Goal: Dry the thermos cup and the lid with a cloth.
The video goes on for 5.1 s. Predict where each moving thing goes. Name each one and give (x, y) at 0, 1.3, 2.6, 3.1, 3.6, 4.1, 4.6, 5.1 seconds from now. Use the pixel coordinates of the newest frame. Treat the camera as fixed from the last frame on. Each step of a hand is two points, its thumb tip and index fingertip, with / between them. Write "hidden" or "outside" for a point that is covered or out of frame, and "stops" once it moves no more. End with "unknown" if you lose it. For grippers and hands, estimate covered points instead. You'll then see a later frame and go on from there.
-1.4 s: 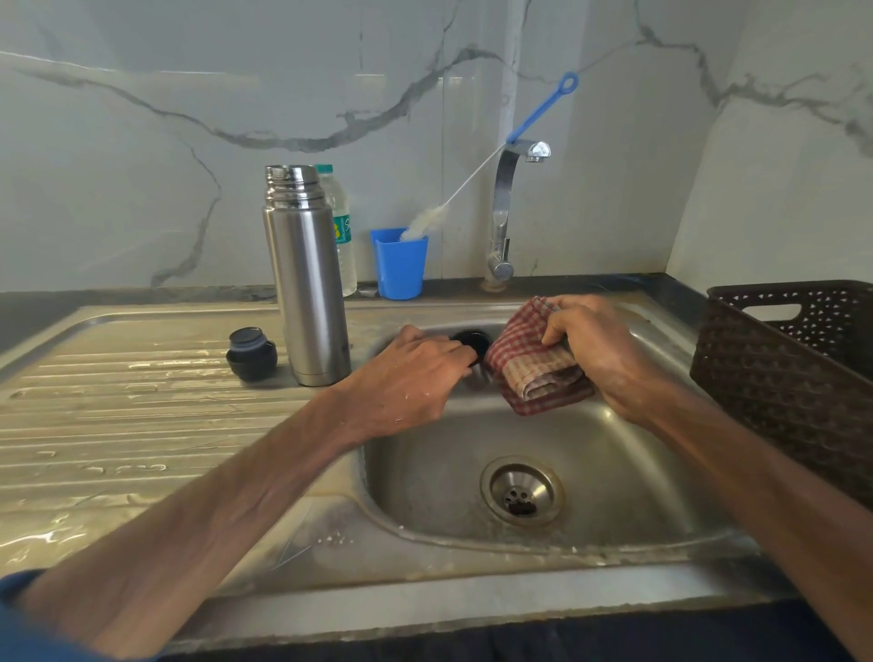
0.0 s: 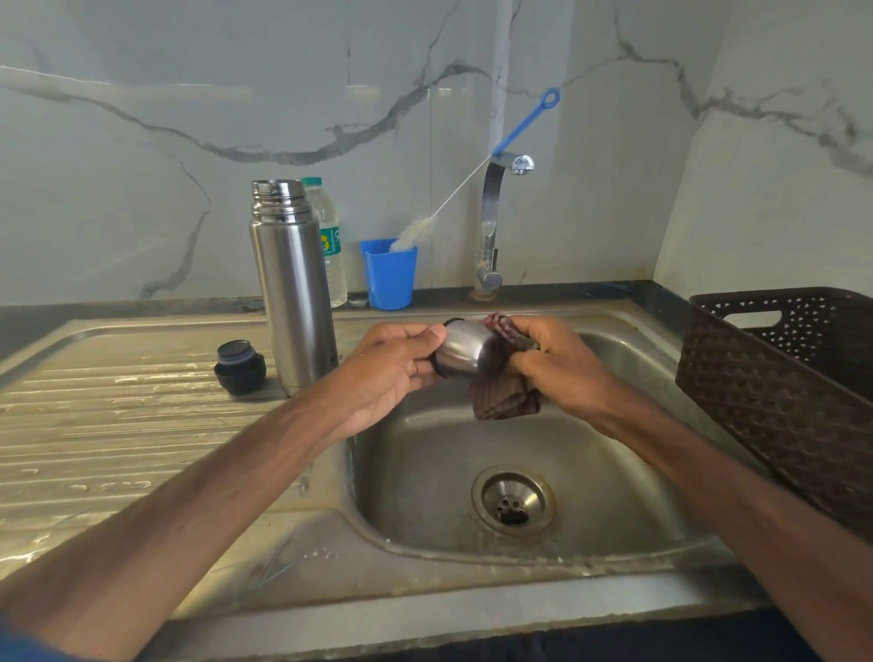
red checkered cloth: (505, 375) (489, 377) (496, 368) (407, 373) (335, 359) (333, 333) (345, 339) (341, 343)
small steel thermos cup: (468, 349) (455, 333) (464, 358) (349, 377) (228, 357) (148, 316) (165, 359) (170, 361)
left hand: (444, 335)/(460, 340) (440, 325)/(456, 345) (478, 358)/(450, 336) (399, 393)/(379, 334) (286, 374)/(256, 323) (208, 316)/(166, 298) (203, 355)/(163, 331) (208, 361)/(162, 332)
right hand: (514, 360)/(481, 339) (504, 375)/(473, 360) (511, 356)/(482, 327) (437, 345)/(422, 337) (394, 325)/(385, 315) (383, 314)/(373, 307) (387, 323)/(387, 308) (384, 329)/(383, 314)

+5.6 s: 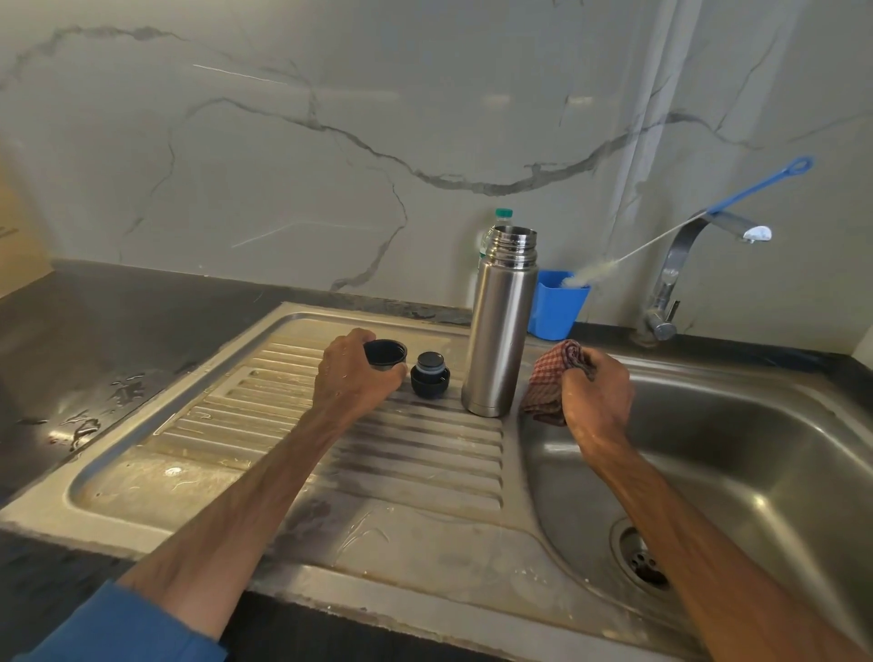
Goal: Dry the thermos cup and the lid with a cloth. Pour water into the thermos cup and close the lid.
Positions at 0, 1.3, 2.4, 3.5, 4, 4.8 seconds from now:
red checkered cloth: (552, 382) outside outside stops
clear plastic water bottle with green label: (486, 266) (486, 266) (486, 266) (486, 266) (496, 236) (518, 115)
green bottle cap: (503, 213) (503, 213) (503, 213) (503, 213) (503, 214) (521, 87)
left hand: (406, 367)/(370, 336) outside (828, 430)/(863, 408) (457, 233)/(461, 240) (458, 231)/(465, 234) (529, 89)/(514, 95)
right hand: (572, 364)/(573, 347) outside outside (544, 252)/(540, 250) (482, 242)/(509, 238) (495, 121)/(522, 120)

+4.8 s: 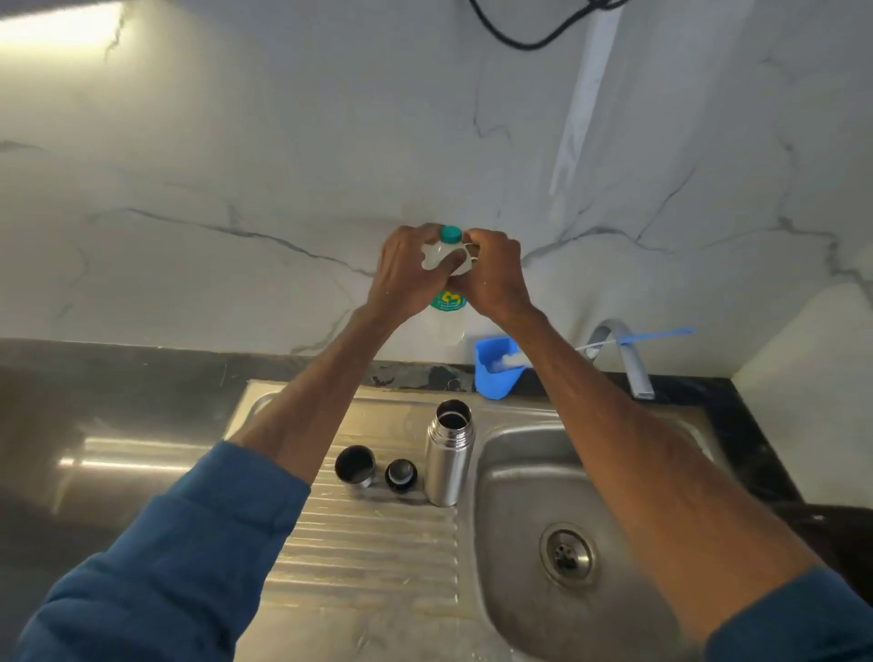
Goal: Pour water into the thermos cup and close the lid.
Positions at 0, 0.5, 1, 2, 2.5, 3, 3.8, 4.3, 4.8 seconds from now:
clear plastic water bottle with green label: (450, 284) (435, 294) (458, 255) (525, 327) (527, 374) (521, 405) (552, 441) (555, 441) (561, 441)
green bottle cap: (452, 235) (432, 224) (454, 220) (472, 235) hidden hidden (426, 399) stops
left hand: (459, 248)/(446, 236) (437, 232)/(444, 233) (471, 221)/(460, 220) (489, 222)/(483, 257) (418, 362)/(426, 359) (411, 387)/(432, 392) (472, 438)/(457, 404) stops
right hand: (429, 279)/(455, 261) (408, 292)/(423, 261) (430, 276)/(448, 253) (497, 325)/(525, 303) (508, 371)/(528, 345) (491, 418)/(496, 379) (509, 464)/(501, 418) (515, 467)/(505, 417) (521, 467)/(507, 413)

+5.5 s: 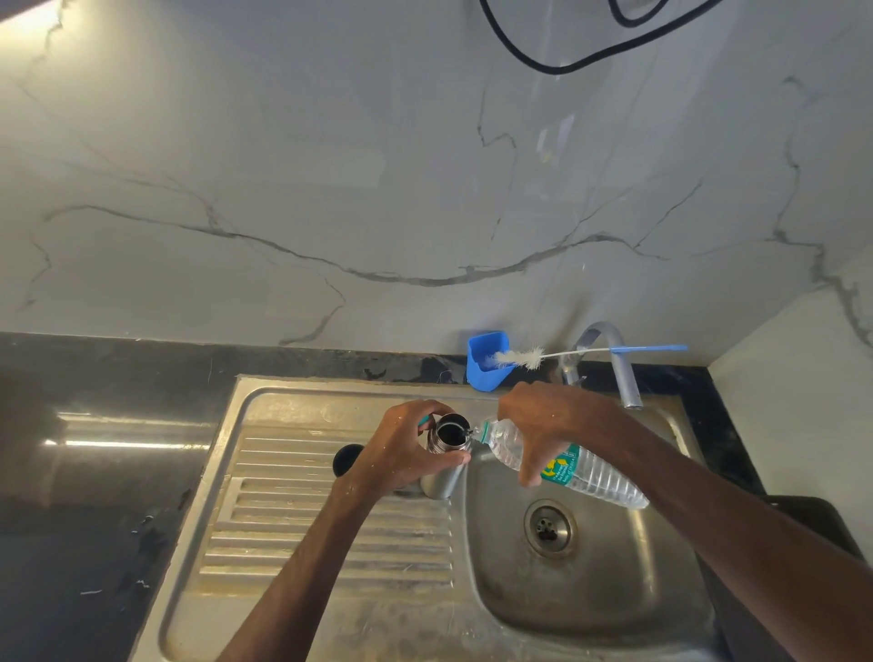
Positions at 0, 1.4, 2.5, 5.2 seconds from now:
clear plastic water bottle with green label: (562, 463) (573, 453) (577, 444) (549, 367)
right hand: (524, 483)/(510, 428) (540, 474)/(529, 428) (548, 468)/(543, 422) (529, 416)/(495, 388)

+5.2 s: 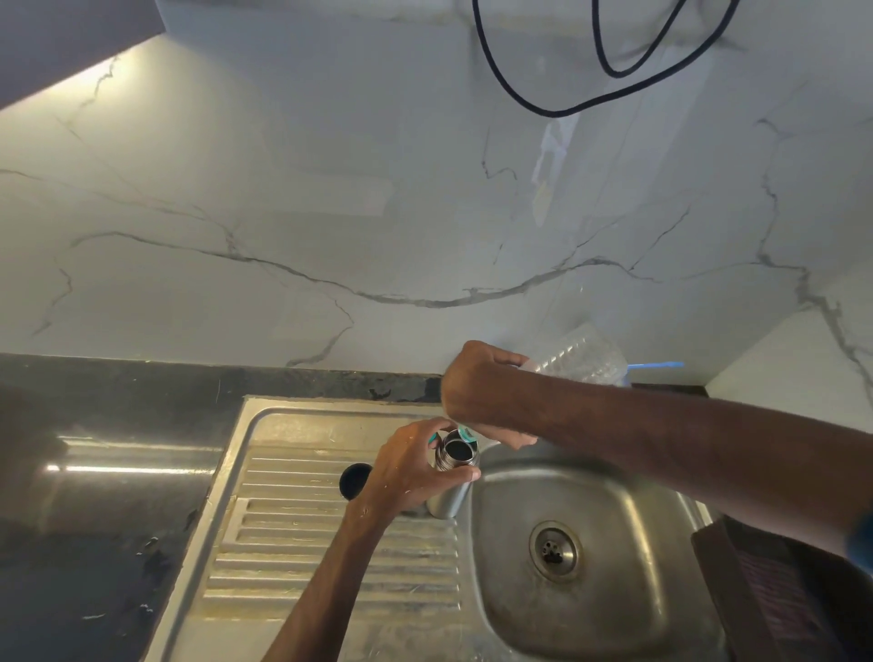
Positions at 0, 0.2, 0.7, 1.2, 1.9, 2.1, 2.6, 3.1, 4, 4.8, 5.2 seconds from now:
clear plastic water bottle with green label: (552, 382) (552, 416) (575, 460) (604, 491) (605, 484) (601, 480) (601, 469) (605, 469) (584, 488) (432, 365) (433, 361)
green bottle cap: (434, 438) (434, 436) (471, 439) (515, 443) (589, 415) (584, 430) (584, 416) (595, 410) (584, 430) (430, 340) (429, 336)
left hand: (479, 471)/(457, 427) (480, 468)/(457, 424) (466, 425)/(484, 410) (522, 441)/(529, 426) (579, 426)/(568, 397) (582, 433)/(574, 410) (597, 417)/(571, 395) (581, 414)/(585, 383) (574, 442)/(589, 413) (433, 348)/(422, 333) (433, 346)/(421, 333)
right hand: (535, 430)/(502, 403) (527, 449)/(517, 414) (544, 451)/(557, 404) (568, 474)/(591, 430) (558, 484)/(572, 425) (554, 487)/(572, 423) (550, 474)/(571, 412) (554, 468)/(582, 398) (569, 496)/(547, 438) (502, 413)/(506, 378) (498, 422)/(495, 397)

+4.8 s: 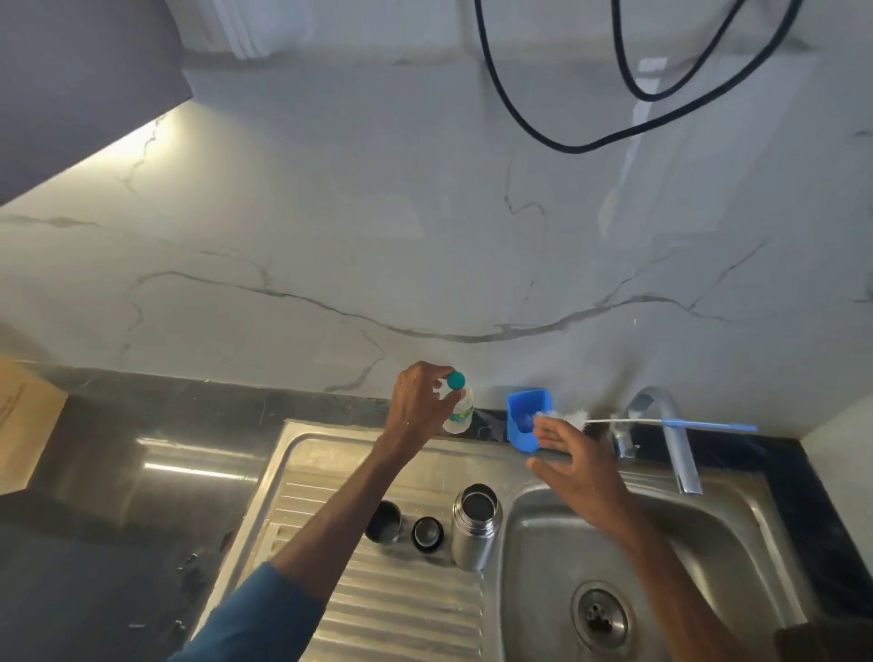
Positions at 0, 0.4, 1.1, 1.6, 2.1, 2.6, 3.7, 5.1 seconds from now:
black thermos stopper lid: (427, 534) (427, 534) (427, 534) (435, 535) (426, 515) (478, 449) (481, 499) (485, 498)
left hand: (460, 387)/(450, 369) (462, 384)/(451, 368) (419, 508)/(428, 485) (433, 534)/(432, 515) (426, 515)/(420, 500) (486, 476)/(460, 445) (505, 548)/(490, 500) (507, 548)/(492, 495)
right hand: (531, 465)/(538, 424) (528, 474)/(525, 445) (530, 518)/(518, 499) (530, 549)/(521, 531) (533, 534)/(526, 518) (479, 453)/(485, 429) (459, 516)/(489, 485) (468, 515)/(501, 501)

